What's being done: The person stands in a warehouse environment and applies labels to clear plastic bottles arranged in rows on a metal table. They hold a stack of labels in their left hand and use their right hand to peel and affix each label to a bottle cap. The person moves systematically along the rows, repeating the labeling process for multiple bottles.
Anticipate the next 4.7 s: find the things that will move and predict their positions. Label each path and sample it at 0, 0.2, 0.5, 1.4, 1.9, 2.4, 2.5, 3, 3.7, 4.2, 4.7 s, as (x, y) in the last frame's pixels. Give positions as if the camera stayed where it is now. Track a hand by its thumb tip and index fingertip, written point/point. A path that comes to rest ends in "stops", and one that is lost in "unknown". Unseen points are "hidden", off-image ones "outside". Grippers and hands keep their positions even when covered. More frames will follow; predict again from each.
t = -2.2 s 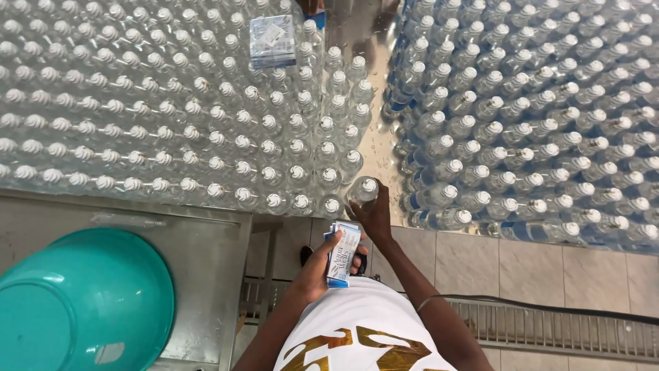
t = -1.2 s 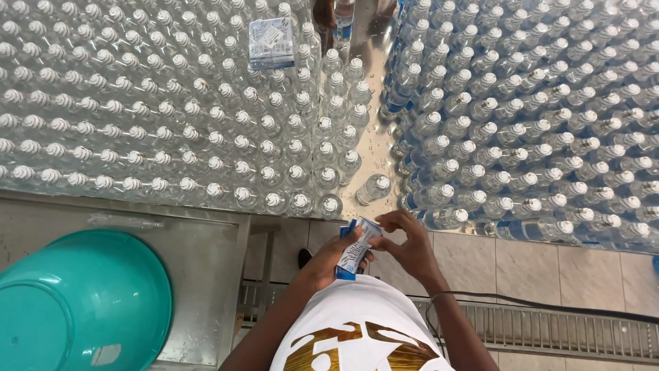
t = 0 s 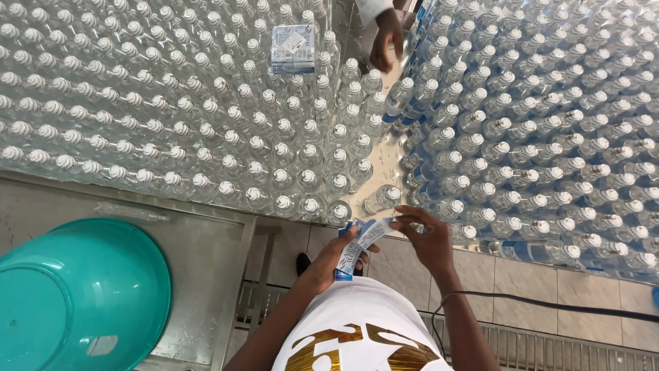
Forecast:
stack of blue and white labels: (350, 253) (349, 248) (342, 247) (334, 250) (332, 248) (313, 254) (311, 255) (309, 253) (320, 258) (322, 259) (355, 253)
clear bottle with white cap: (382, 200) (382, 200) (382, 200) (379, 201) (381, 196) (407, 123) (406, 118) (401, 107) stops
clear bottle with white cap: (370, 130) (370, 130) (370, 130) (370, 130) (370, 130) (370, 130) (370, 130) (370, 130) (371, 129) (387, 151) (384, 193)
blue and white sleeve label: (371, 234) (389, 199) (389, 198) (375, 205) (375, 202) hidden hidden hidden (395, 120) stops
left hand: (355, 227)/(374, 242) (350, 225)/(370, 238) (341, 224)/(363, 233) (333, 227)/(354, 234) (330, 225)/(352, 231) (308, 234)/(332, 235) (306, 234)/(329, 235) (304, 233)/(327, 234) (316, 237)/(341, 240) (319, 237)/(343, 240) (359, 230)/(378, 244)
right hand: (391, 226)/(396, 209) (406, 199)/(408, 186) (404, 196)/(402, 183) (370, 213)/(391, 194) (371, 201)/(404, 174) (394, 131)/(421, 108) (401, 127)/(421, 105) (391, 116)/(413, 90) (372, 147)/(375, 112) (379, 162)/(396, 136) (377, 230)/(390, 211)

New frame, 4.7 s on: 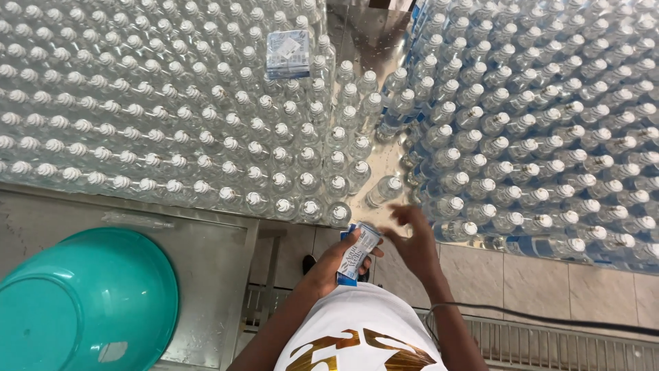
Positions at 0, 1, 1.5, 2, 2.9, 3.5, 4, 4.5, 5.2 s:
stack of blue and white labels: (356, 254) (346, 253) (338, 250) (338, 247) (331, 246) (322, 247) (314, 251) (315, 251) (337, 255)
clear bottle with white cap: (384, 192) (384, 192) (384, 192) (384, 192) (381, 192) (396, 148) (408, 124) (414, 118) (414, 118)
clear bottle with white cap: (370, 109) (370, 109) (370, 109) (370, 109) (370, 109) (370, 109) (370, 109) (370, 109) (383, 176)
blue and white sleeve label: hidden (392, 222) (392, 192) (387, 190) (374, 199) (389, 157) hidden hidden (407, 129)
left hand: (359, 230)/(379, 244) (343, 229)/(367, 238) (334, 230)/(357, 232) (335, 226)/(358, 231) (327, 224)/(351, 230) (316, 227)/(340, 228) (307, 230)/(332, 230) (309, 231)/(333, 232) (334, 231)/(362, 240)
right hand: (377, 230)/(390, 211) (405, 212)/(404, 200) (405, 184)/(405, 172) (380, 200)/(405, 171) (367, 207)/(389, 187) (390, 154)/(407, 128) (417, 122)/(410, 102) (377, 132)/(384, 111) (386, 170)/(395, 164)

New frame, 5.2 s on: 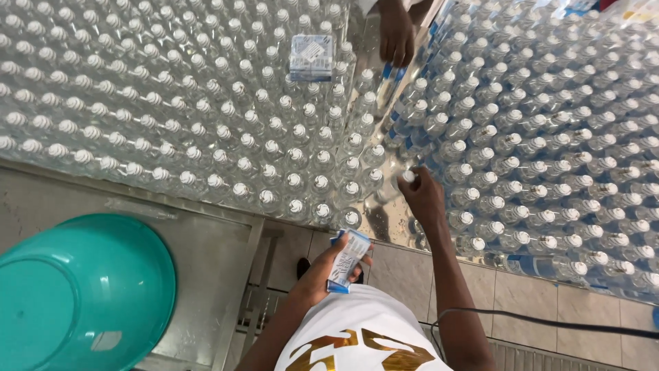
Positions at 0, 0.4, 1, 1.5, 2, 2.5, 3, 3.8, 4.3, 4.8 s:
stack of blue and white labels: (347, 261) (365, 259) (368, 264) (359, 260) (357, 256) (347, 257) (341, 257) (341, 254) (328, 254) (362, 265)
clear bottle with white cap: (395, 187) (400, 199) (400, 199) (400, 199) (400, 199) (400, 200) (395, 200) (420, 176) (425, 147) (425, 147)
clear bottle with white cap: (370, 182) (370, 182) (370, 182) (370, 182) (370, 182) (370, 182) (370, 182) (370, 182) (370, 183) (395, 201)
blue and white sleeve label: hidden hidden (374, 255) (383, 247) (409, 191) (399, 195) (383, 204) (402, 174) (407, 168) (412, 162)
left hand: (346, 237)/(371, 248) (369, 233)/(389, 251) (374, 241)/(389, 254) (365, 237)/(383, 252) (355, 237)/(376, 243) (345, 237)/(365, 246) (336, 237)/(358, 246) (336, 236)/(359, 241) (321, 237)/(346, 237) (362, 244)/(383, 257)
right hand: (399, 180)/(408, 176) (389, 235)/(404, 226) (386, 247)/(391, 228) (406, 239)/(401, 227) (422, 187)/(423, 177) (394, 206)/(421, 187) (379, 211)/(401, 192) (401, 169)/(422, 146) (364, 201)/(382, 172) (381, 209)/(403, 194)

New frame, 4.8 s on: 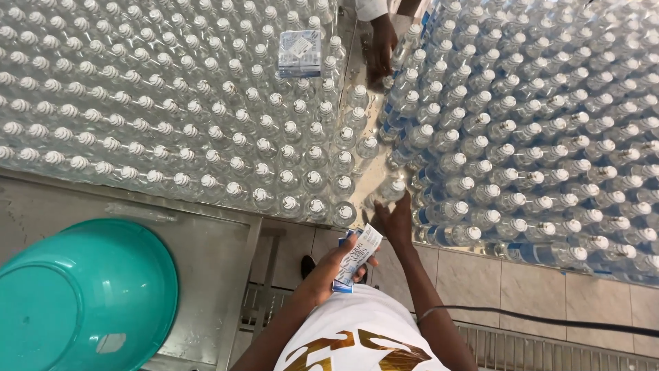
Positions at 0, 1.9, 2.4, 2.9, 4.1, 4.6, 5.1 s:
stack of blue and white labels: (356, 258) hidden hidden hidden (344, 263) (346, 266) (360, 256)
clear bottle with white cap: (389, 193) (381, 201) (386, 198) (391, 198) (415, 143) stops
clear bottle with white cap: (366, 150) (366, 150) (366, 150) (366, 150) (366, 150) (367, 157) (382, 195)
blue and white sleeve label: hidden (397, 191) (387, 198) (385, 202) (406, 152) stops
right hand: (376, 202)/(398, 186) (390, 201)/(421, 173) (382, 210)/(410, 180) (382, 211)/(400, 191) (406, 172)/(416, 154) (355, 172)/(371, 151) (392, 221)/(397, 210)

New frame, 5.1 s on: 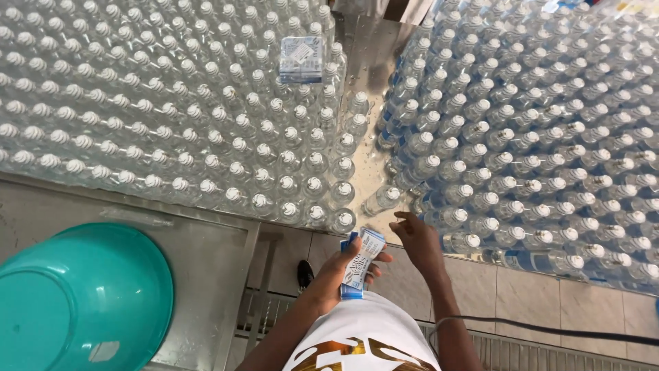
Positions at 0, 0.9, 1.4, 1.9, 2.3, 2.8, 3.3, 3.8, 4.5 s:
stack of blue and white labels: (359, 263) (357, 273) (345, 263) (341, 255) (336, 256) (330, 259) (328, 258) (317, 262) (321, 266)
clear bottle with white cap: (381, 201) (381, 201) (381, 201) (381, 201) (377, 201) (378, 202) (373, 204) (388, 147) (390, 142)
clear bottle with white cap: (355, 128) (355, 128) (355, 128) (355, 128) (355, 128) (355, 128) (355, 128) (355, 128) (371, 164)
blue and white sleeve label: hidden (384, 250) (395, 195) (385, 198) (370, 206) (370, 207) (368, 206) (382, 155) hidden
left hand: (358, 240)/(385, 247) (358, 248)/(381, 250) (343, 240)/(366, 243) (339, 233)/(362, 237) (333, 234)/(357, 237) (325, 239)/(350, 240) (322, 236)/(347, 238) (309, 240)/(335, 238) (314, 242)/(342, 243)
right hand: (390, 227)/(394, 216) (403, 237)/(399, 224) (400, 186)/(402, 175) (384, 213)/(401, 184) (370, 212)/(391, 187) (363, 215)/(380, 196) (377, 204)/(369, 187) (387, 141)/(380, 130) (372, 165)/(378, 156)

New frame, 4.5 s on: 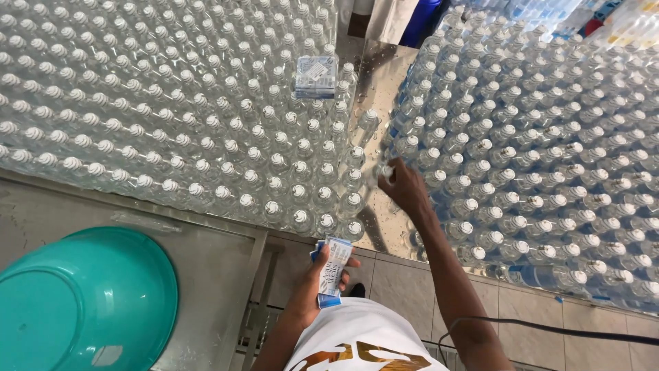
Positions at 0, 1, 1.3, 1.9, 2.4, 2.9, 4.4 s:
stack of blue and white labels: (333, 272) (355, 276) (360, 273) (363, 275) (357, 271) (356, 264) (347, 271)
clear bottle with white cap: (380, 177) (384, 218) stops
blue and white sleeve label: hidden hidden hidden (371, 266) (363, 260) (393, 209) (375, 223)
left hand: (326, 248)/(353, 251) (352, 253)/(377, 260) (358, 250)/(382, 260) (368, 251)/(385, 269) (360, 244)/(379, 260) (355, 240)/(376, 254) (342, 247)/(364, 256)
right hand: (381, 178)/(387, 169) (392, 233)/(388, 223) (410, 241)/(413, 231) (380, 256)/(383, 238) (376, 252)/(378, 230) (406, 211)/(407, 202) (371, 233)/(393, 209)

